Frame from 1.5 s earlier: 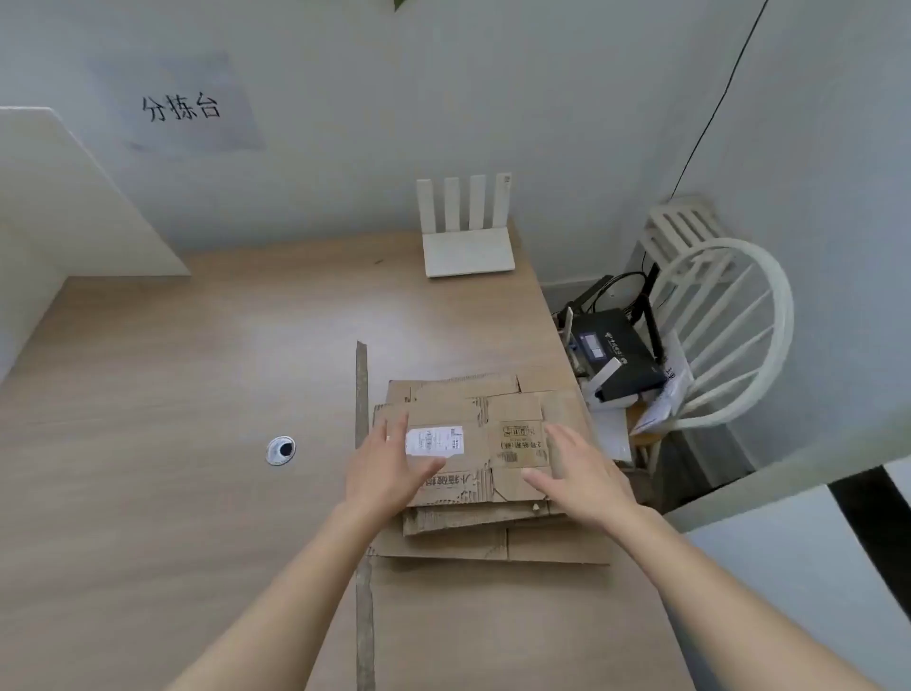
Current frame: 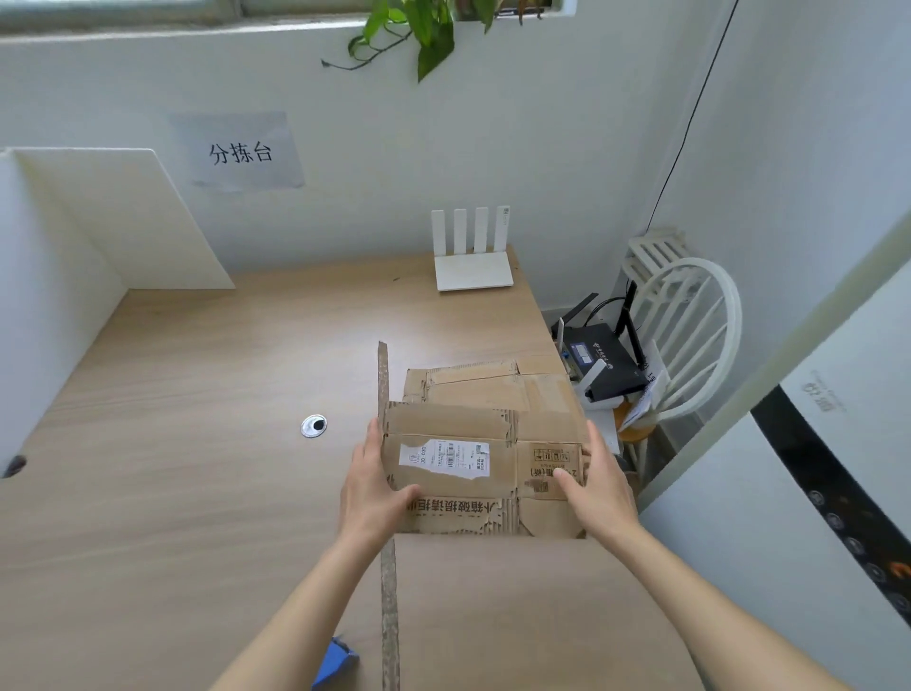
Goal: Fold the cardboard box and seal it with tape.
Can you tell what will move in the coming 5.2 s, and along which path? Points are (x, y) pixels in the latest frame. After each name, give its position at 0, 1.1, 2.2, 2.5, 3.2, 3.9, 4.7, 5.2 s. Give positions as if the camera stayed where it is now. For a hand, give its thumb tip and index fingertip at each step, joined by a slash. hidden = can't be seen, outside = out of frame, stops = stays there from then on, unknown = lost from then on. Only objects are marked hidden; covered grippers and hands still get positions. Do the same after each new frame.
small cardboard box with white label: (484, 470) (513, 688) outside outside outside (490, 690) outside outside
blue tape dispenser: (333, 663) (333, 663) (333, 663) (333, 663) (333, 663) (333, 663) (373, 685) outside
left hand: (419, 493)/(372, 420) (462, 675)/(429, 648) outside outside/(453, 659) outside/(453, 668) outside/(453, 651) (380, 676)/(368, 623) outside/(512, 669)
right hand: (555, 476)/(585, 420) (565, 683)/(603, 652) outside/(573, 676) outside/(562, 678) (534, 682)/(548, 621) outside/(530, 635) outside/(528, 640) (548, 673)/(530, 643)

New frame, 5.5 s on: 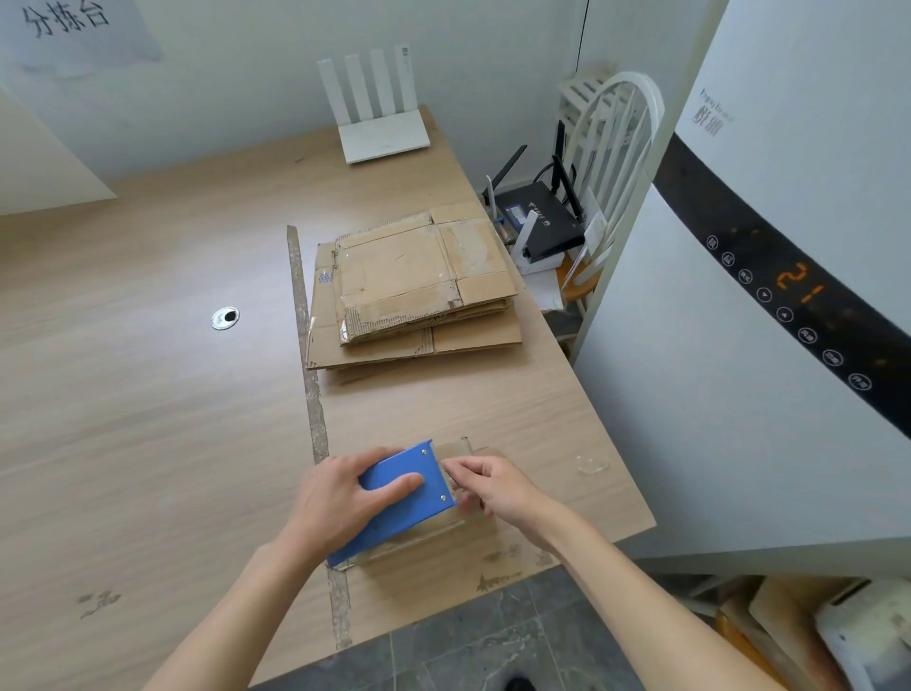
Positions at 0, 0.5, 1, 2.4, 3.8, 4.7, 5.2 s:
small cardboard box with white label: (434, 513) (433, 519) (440, 516) (433, 519) (397, 506) (396, 511) (401, 497)
blue tape dispenser: (393, 502) (400, 500) (410, 493) (406, 493) (238, 560) (205, 587) (262, 543)
left hand: (416, 476)/(415, 463) (426, 473)/(420, 456) (433, 468)/(430, 455) (412, 487)/(405, 480) (228, 552)/(230, 550) (214, 574)/(202, 574) (278, 542)/(236, 567)
right hand: (449, 461)/(436, 468) (466, 465)/(467, 471) (481, 461)/(482, 465) (465, 465)/(473, 467) (456, 466)/(459, 444) (454, 468)/(455, 447) (455, 473)/(460, 451)

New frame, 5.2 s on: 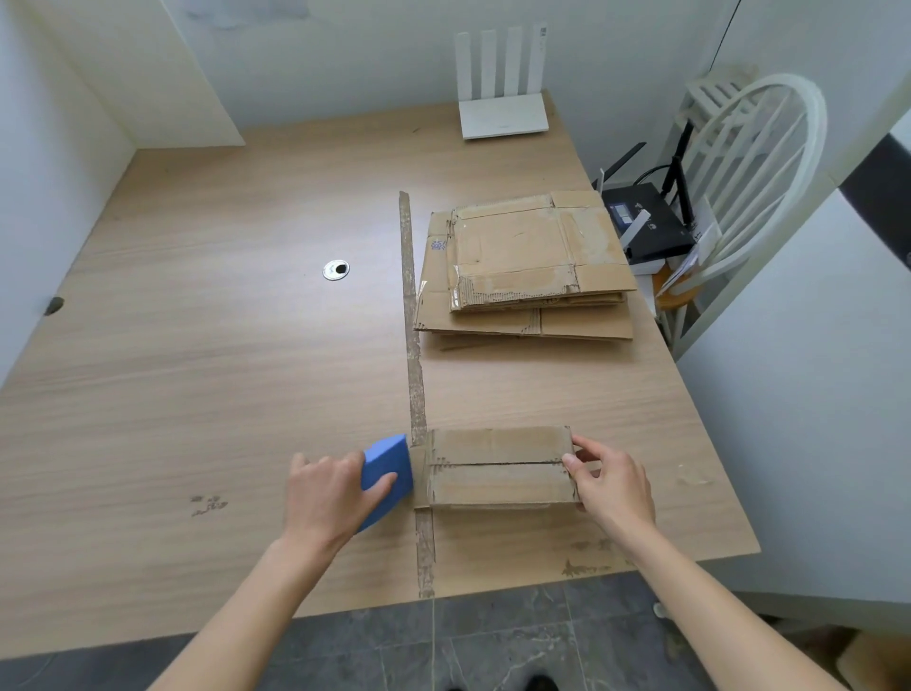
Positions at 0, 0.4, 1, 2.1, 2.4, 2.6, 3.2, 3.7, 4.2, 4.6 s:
small cardboard box with white label: (501, 467) (500, 475) (505, 487) (476, 427) (477, 419) stops
blue tape dispenser: (373, 482) (311, 496) (311, 505) (311, 505) (324, 482) (316, 488) (349, 495) (301, 515) (339, 494) (365, 479)
left hand: (386, 484)/(349, 498) (314, 522)/(291, 513) (461, 476)/(439, 434) (366, 471)/(324, 434) (349, 479)/(307, 455) (336, 486)/(312, 465) (362, 493)/(363, 444) (337, 488)/(344, 464) (376, 467)/(369, 456) (398, 457)/(381, 442)
right hand: (563, 454)/(566, 434) (567, 458)/(580, 423) (556, 495)/(555, 453) (475, 501)/(479, 460) (477, 487)/(491, 437) (454, 467)/(460, 424) (401, 469)/(387, 456) (522, 444)/(520, 444) (556, 450)/(554, 449) (547, 460)/(547, 463)

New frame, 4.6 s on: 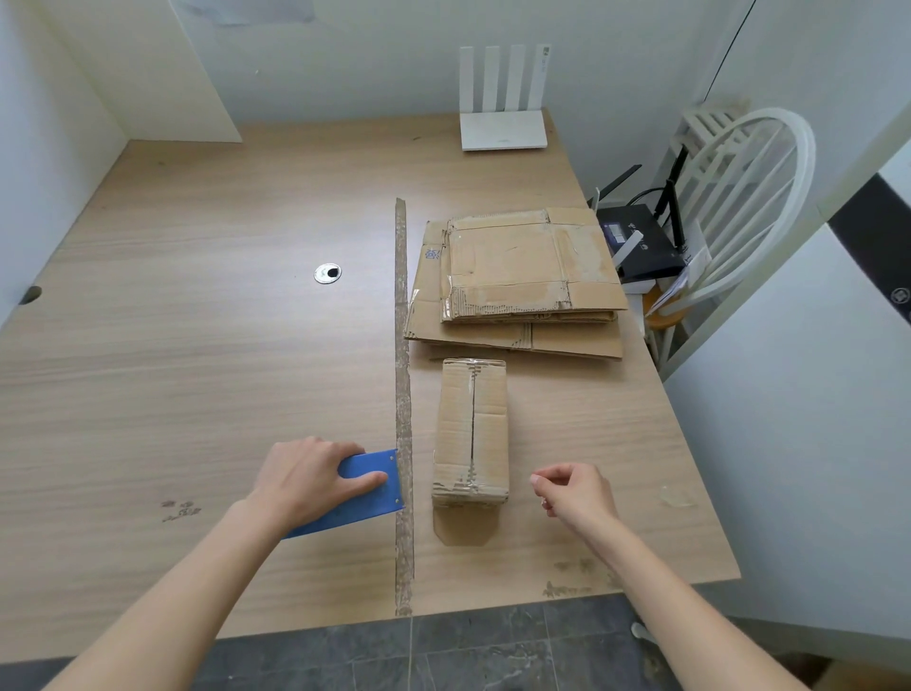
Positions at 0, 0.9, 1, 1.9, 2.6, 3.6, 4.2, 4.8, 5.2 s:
small cardboard box with white label: (471, 433) (474, 427) (475, 429) (480, 431) (480, 436) (506, 487) (489, 459) (484, 464) (480, 469)
blue tape dispenser: (346, 492) (365, 468) (398, 454) (336, 479) (336, 479) (336, 479) (336, 479) (337, 471) (382, 470)
left hand: (382, 470)/(365, 452) (427, 443)/(395, 451) (421, 438)/(389, 447) (453, 470)/(439, 445) (467, 502)/(472, 458) (486, 527)/(481, 451) (494, 529)/(472, 452) (380, 491)/(344, 443) (387, 471)/(370, 432)
right hand: (532, 478)/(532, 481) (455, 460)/(516, 418) (459, 462)/(517, 417) (485, 469)/(503, 438) (484, 501)/(481, 447) (547, 485)/(534, 444) (504, 465)/(497, 424) (499, 478)/(505, 429) (463, 465)/(473, 411)

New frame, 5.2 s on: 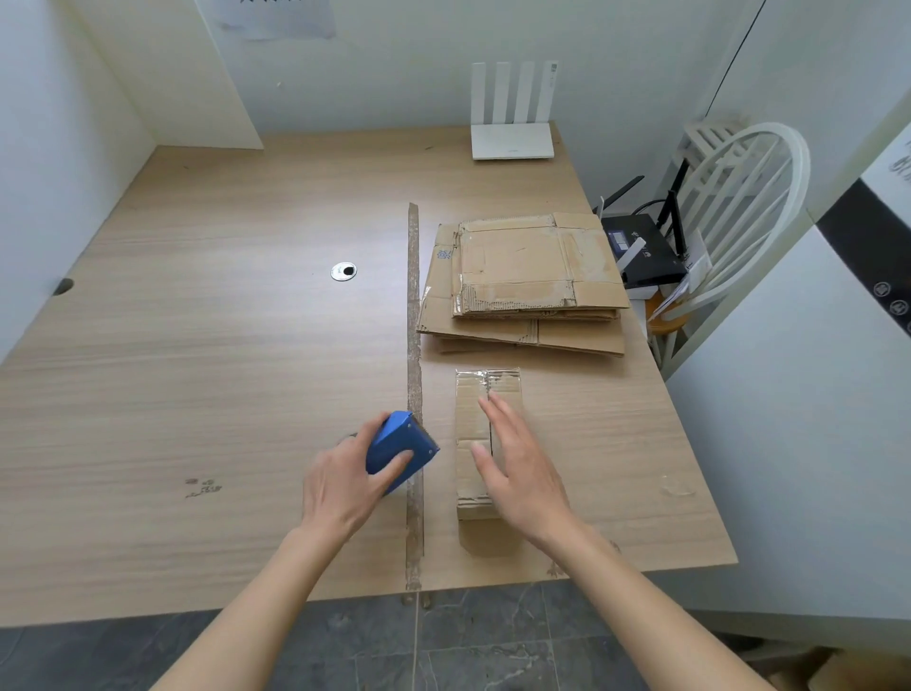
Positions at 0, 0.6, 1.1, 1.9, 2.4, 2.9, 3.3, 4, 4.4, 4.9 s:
small cardboard box with white label: (487, 445) (487, 445) (487, 445) (487, 445) (487, 445) (497, 444) (494, 444) (500, 442) (498, 442) (510, 437)
blue tape dispenser: (396, 449) (407, 479) (391, 498) (376, 503) (410, 497) (416, 508) (392, 514) (389, 472) (374, 481) (354, 482)
left hand: (401, 450)/(384, 413) (429, 474)/(423, 430) (420, 486)/(419, 446) (402, 492)/(405, 464) (438, 483)/(421, 453) (437, 495)/(427, 463) (424, 501)/(417, 470) (401, 488)/(385, 454) (417, 485)/(388, 450) (507, 486)/(478, 427)
right hand: (473, 442)/(483, 393) (455, 447)/(452, 449) (533, 483)/(533, 494) (558, 490)/(558, 497) (527, 499)/(531, 494) (474, 484)/(518, 431) (475, 487)/(515, 430) (459, 500)/(524, 435) (476, 465)/(525, 428) (515, 475)/(534, 439)

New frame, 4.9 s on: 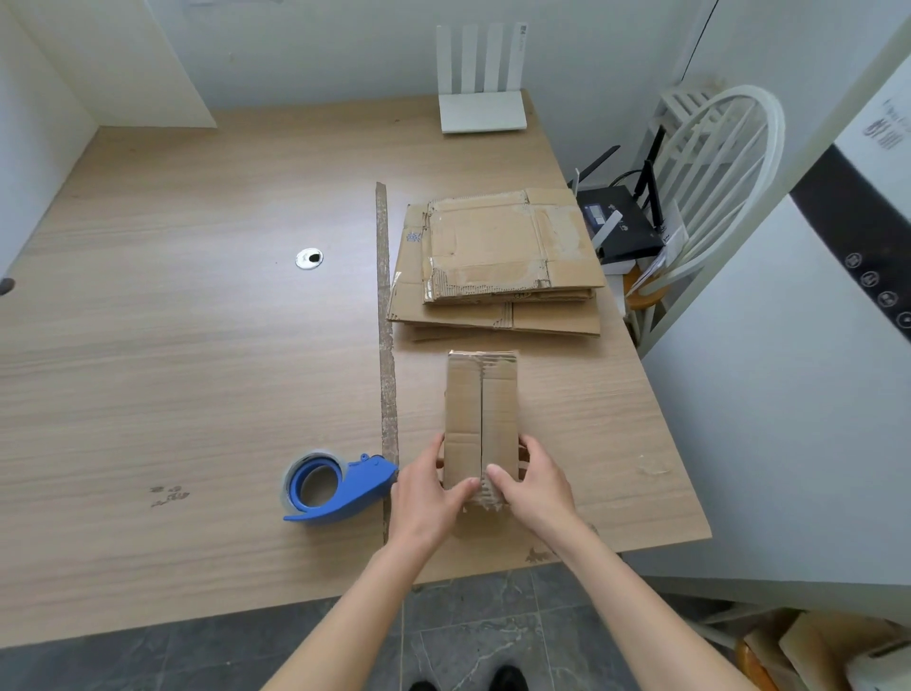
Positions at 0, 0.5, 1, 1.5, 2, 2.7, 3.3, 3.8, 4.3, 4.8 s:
small cardboard box with white label: (481, 427) (503, 219) (520, 17) outside outside hidden hidden outside outside (29, 187)
left hand: (482, 475)/(451, 417) (506, 356)/(482, 229) (479, 126)/(461, 65) outside outside outside outside outside outside (32, 207)/(12, 171)
right hand: (490, 463)/(509, 425) (510, 264)/(570, 170) (535, 168)/(538, 41) outside outside unknown

